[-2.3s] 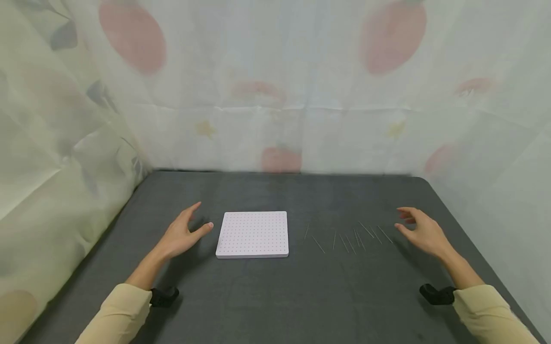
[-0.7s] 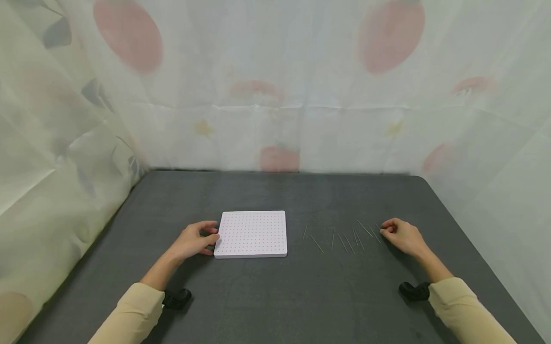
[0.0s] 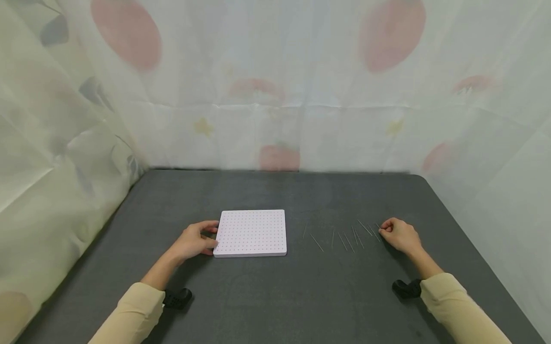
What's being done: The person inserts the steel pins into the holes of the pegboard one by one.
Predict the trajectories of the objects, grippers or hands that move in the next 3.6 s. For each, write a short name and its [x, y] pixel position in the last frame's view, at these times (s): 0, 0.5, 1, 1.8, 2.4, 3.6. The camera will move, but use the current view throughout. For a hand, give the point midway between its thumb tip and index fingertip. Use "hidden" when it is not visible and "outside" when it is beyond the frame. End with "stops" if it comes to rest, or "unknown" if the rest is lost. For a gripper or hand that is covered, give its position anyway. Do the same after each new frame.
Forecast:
thin steel pin: [379, 229] [379, 229] [379, 229] [375, 221] [357, 210] [309, 210]
right hand: [378, 231] [378, 232] [379, 235] [374, 223] [354, 212] [305, 208]

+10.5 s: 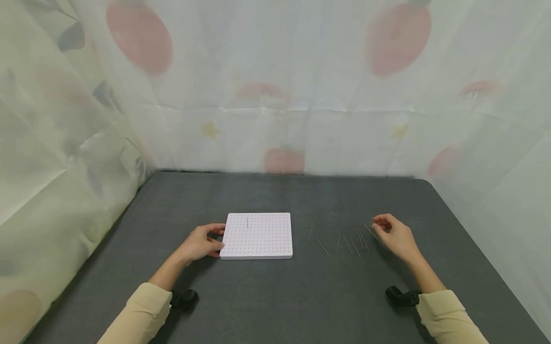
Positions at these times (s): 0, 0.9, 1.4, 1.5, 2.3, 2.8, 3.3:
right hand: [369, 224] [375, 235] [375, 235] [375, 235] [375, 237] [375, 236] [375, 230]

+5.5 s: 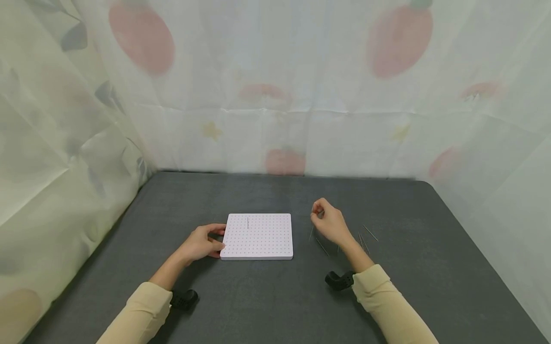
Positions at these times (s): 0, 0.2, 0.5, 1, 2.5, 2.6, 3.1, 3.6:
thin steel pin: [313, 213] [304, 214] [291, 219] [275, 224] [251, 226] stops
right hand: [308, 214] [299, 215] [286, 217] [271, 221] [246, 225] [246, 225] [246, 226] [250, 222]

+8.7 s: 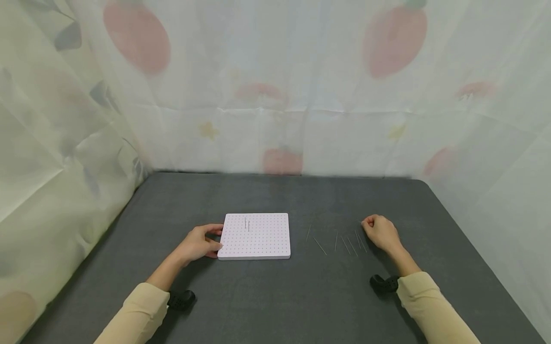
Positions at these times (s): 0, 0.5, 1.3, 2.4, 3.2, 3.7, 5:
thin steel pin: [362, 224] [353, 217] [326, 214] [285, 224] [260, 229] [249, 232] [243, 238]
right hand: [359, 225] [349, 216] [321, 214] [281, 220] [257, 226] [246, 229] [238, 236]

